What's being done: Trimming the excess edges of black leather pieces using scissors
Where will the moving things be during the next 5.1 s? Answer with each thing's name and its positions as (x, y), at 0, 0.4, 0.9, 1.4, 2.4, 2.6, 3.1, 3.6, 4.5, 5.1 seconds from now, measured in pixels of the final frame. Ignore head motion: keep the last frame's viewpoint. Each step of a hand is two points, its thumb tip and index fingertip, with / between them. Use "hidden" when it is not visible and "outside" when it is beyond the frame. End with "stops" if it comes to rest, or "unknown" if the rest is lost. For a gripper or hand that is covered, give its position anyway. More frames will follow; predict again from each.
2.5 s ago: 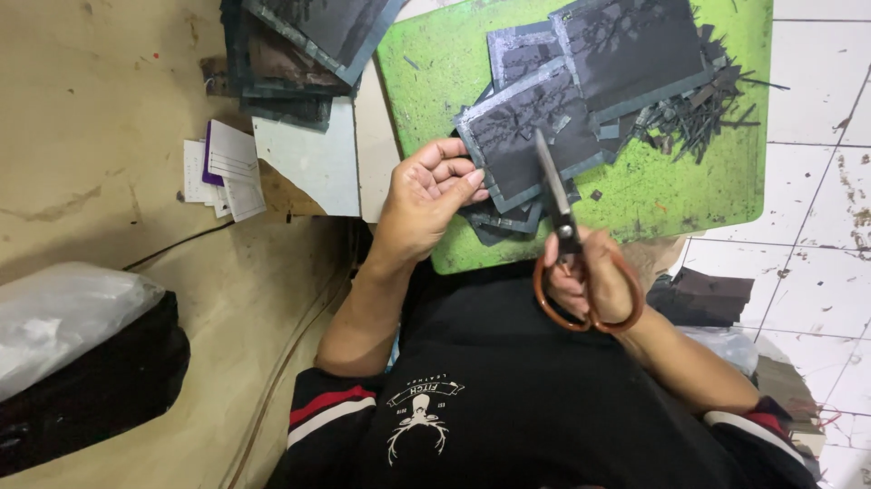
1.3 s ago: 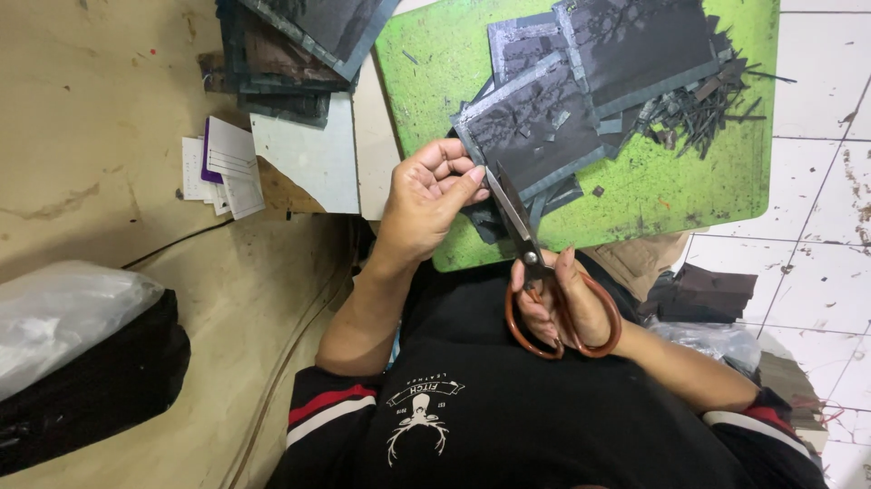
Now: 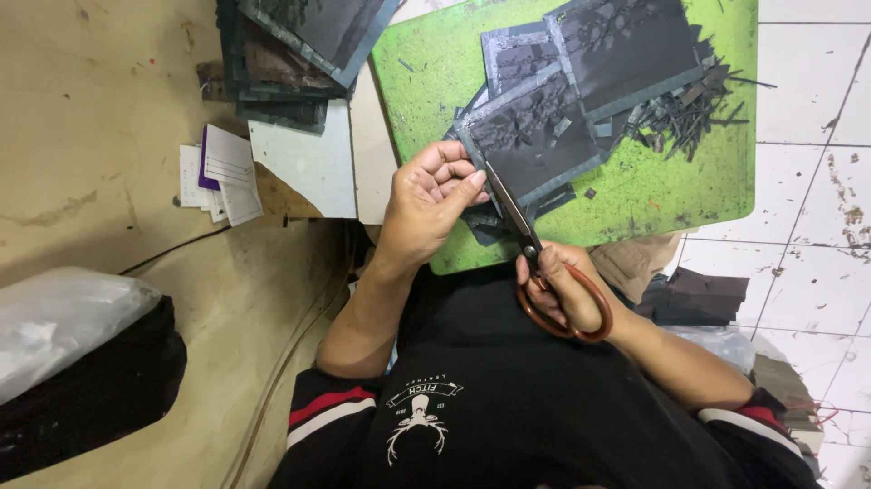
large scissors with brown handles: (533, 254) (552, 249) (548, 246) (527, 256) (524, 250) (529, 246) (530, 248) (534, 249) (589, 214) (591, 189)
black leather piece with gray edges: (531, 136) (527, 136) (524, 138) (525, 142) (530, 147) (533, 147) (534, 152) (532, 155) (513, 127) (315, 12)
left hand: (480, 173)/(477, 153) (475, 173)/(474, 150) (461, 162)/(469, 154) (466, 160)/(468, 165) (470, 167)/(475, 172) (469, 167)/(475, 169) (469, 161)/(476, 164) (469, 167)/(478, 168) (470, 145)/(450, 126) (282, 50)/(255, 48)
right hand: (547, 247)/(519, 281) (576, 234)/(530, 271) (565, 236)/(526, 268) (558, 244)/(505, 278) (542, 237)/(509, 275) (545, 237)/(515, 275) (564, 231)/(508, 271) (572, 233)/(513, 271) (611, 214)/(554, 224) (618, 188)/(558, 201)

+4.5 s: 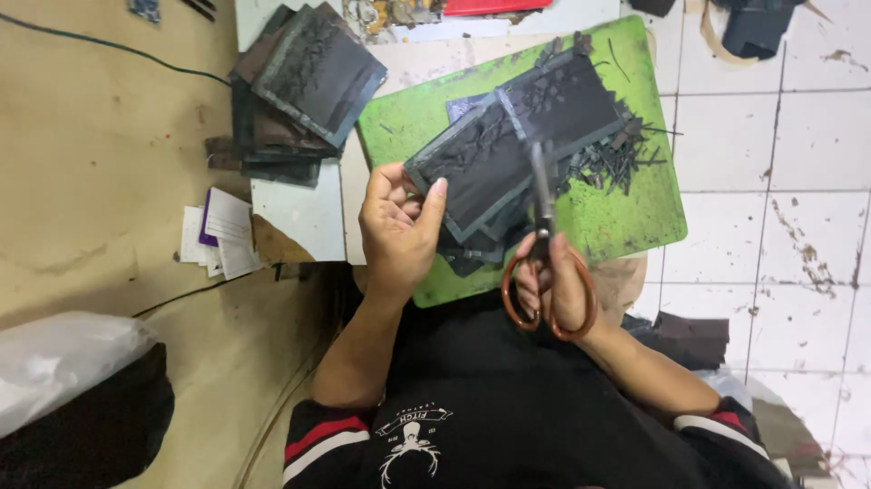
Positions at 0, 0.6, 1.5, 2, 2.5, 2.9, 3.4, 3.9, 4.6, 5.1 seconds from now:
large scissors with brown handles: (544, 238) (544, 217) (589, 222) (616, 231) (601, 215) (557, 204) (605, 195) (596, 159) (601, 145) (598, 160)
black leather piece with gray edges: (472, 168) (314, 88) stops
black leather piece with gray edges: (561, 106) (561, 106) (561, 106) (559, 107) (547, 111) (519, 169) (509, 203) (519, 194) (517, 181) (510, 201)
left hand: (438, 183)/(421, 169) (286, 116)/(264, 116) (485, 137)/(469, 108) (541, 120)/(495, 77) (526, 111)/(509, 80) (490, 153)/(489, 139) (463, 179)/(461, 162) (429, 170)/(456, 173) (464, 231)/(463, 209) (462, 189)/(457, 172)
right hand: (562, 236)/(517, 250) (565, 214)/(519, 231) (609, 220)/(560, 237) (640, 223)/(591, 239) (626, 209)/(572, 222) (575, 195)/(527, 212) (618, 180)/(574, 196) (564, 175)/(574, 163) (559, 161)/(573, 150) (560, 176)/(574, 162)

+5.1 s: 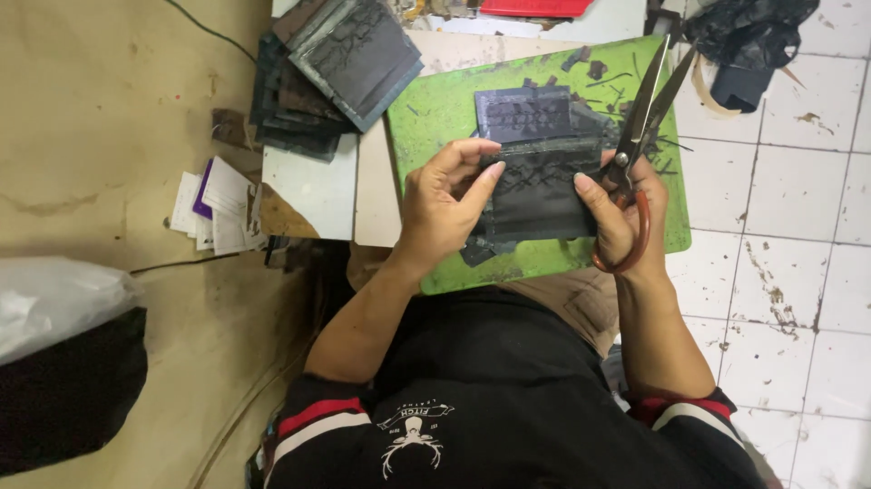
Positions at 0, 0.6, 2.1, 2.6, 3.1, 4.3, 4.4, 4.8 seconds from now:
large scissors with brown handles: (623, 163) (661, 189) (641, 160) (530, 224) (503, 225) (517, 220) stops
black leather piece with gray edges: (540, 189) (586, 208) (559, 191) (502, 181) (512, 180) (518, 183) stops
left hand: (498, 170)/(496, 152) (535, 162)/(529, 165) (506, 245)/(508, 228) (482, 238)/(483, 224) (485, 236)/(486, 220) (490, 230)/(492, 214) (487, 224)/(488, 213) (493, 222)/(494, 215)
right hand: (585, 175)/(598, 163) (624, 200)/(640, 186) (602, 177)/(616, 164) (492, 230)/(511, 209) (492, 234)/(500, 216) (499, 229)/(513, 209) (502, 226)/(512, 210) (507, 227)/(515, 213)

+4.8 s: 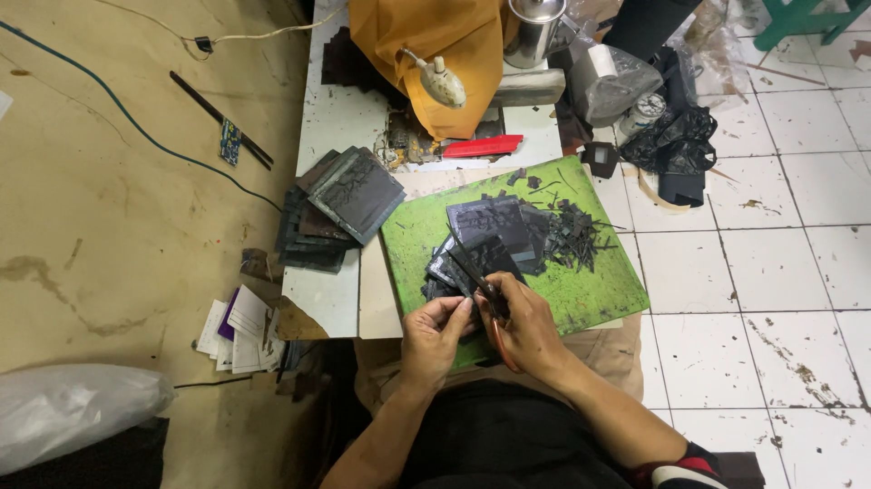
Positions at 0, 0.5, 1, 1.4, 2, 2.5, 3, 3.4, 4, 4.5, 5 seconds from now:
right hand: (480, 301)/(484, 289) (477, 300)/(482, 288) (475, 310)/(480, 292) (483, 321)/(473, 295) (480, 301)/(484, 291) (464, 302)/(477, 286) (469, 300)/(477, 290) (472, 305)/(476, 299) (479, 301)/(484, 289) (482, 297)/(491, 282) (459, 303)/(476, 285)

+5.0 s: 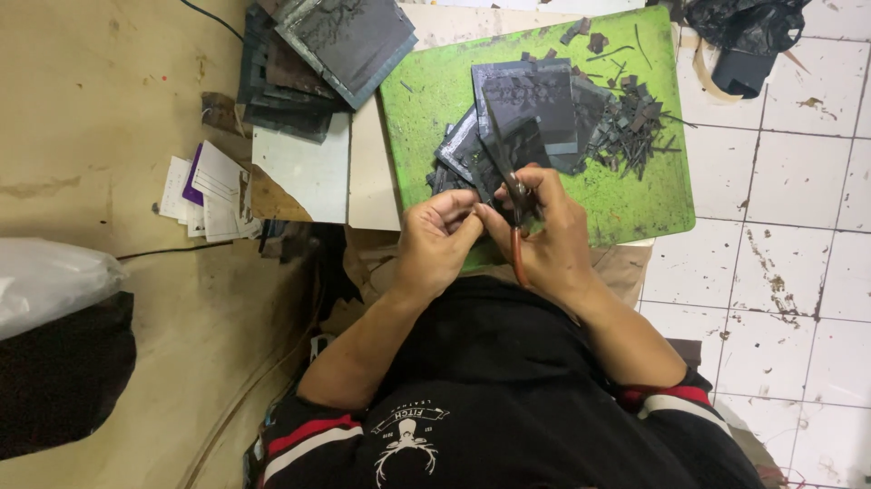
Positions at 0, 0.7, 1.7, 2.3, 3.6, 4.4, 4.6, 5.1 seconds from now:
large scissors with brown handles: (516, 193) (518, 189) (523, 187) (519, 195) (539, 183) (531, 173) (521, 169) (529, 266)
left hand: (482, 208)/(487, 198) (485, 208)/(494, 207) (482, 195)/(495, 209) (482, 207)/(486, 216) (481, 203)/(490, 202) (482, 198)/(488, 196) (482, 194)/(481, 189) (448, 181)/(452, 172)
right hand: (482, 207)/(509, 188) (485, 198)/(501, 182) (493, 203)/(508, 186) (499, 206)/(506, 189) (494, 208)/(523, 181) (499, 193)/(513, 171) (493, 190)/(507, 166) (565, 263)/(509, 279)

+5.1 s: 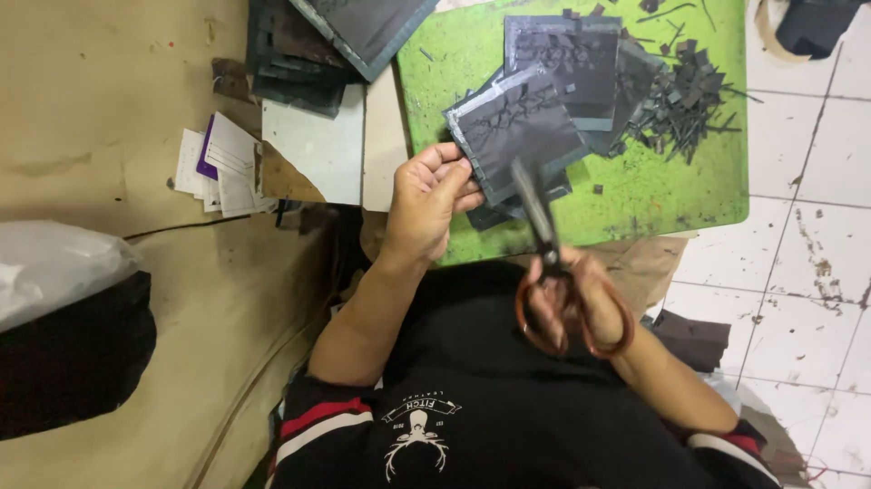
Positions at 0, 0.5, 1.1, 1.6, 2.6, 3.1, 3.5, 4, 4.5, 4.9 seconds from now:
large scissors with brown handles: (551, 261) (537, 274) (530, 273) (521, 262) (524, 257) stops
black leather piece with gray edges: (517, 133) (523, 134) (526, 135) (531, 135) (535, 136) (536, 140) (538, 143) (540, 145) (545, 153) (548, 156)
left hand: (467, 163)/(471, 152) (467, 165)/(473, 153) (468, 170)/(474, 157) (472, 171)/(479, 162) (479, 171)/(486, 165) (477, 175)/(488, 170) (480, 179)/(490, 175) (474, 178)/(485, 176) (480, 184)/(490, 184) (482, 184)/(492, 186)
right hand: (592, 261)/(529, 273) (574, 257)/(517, 293) (563, 260)/(508, 290) (549, 252)/(496, 274) (540, 250)/(508, 286) (544, 239)/(500, 274) (542, 244)/(502, 278) (540, 246)/(508, 279) (545, 243)/(506, 275) (542, 249)/(510, 281)

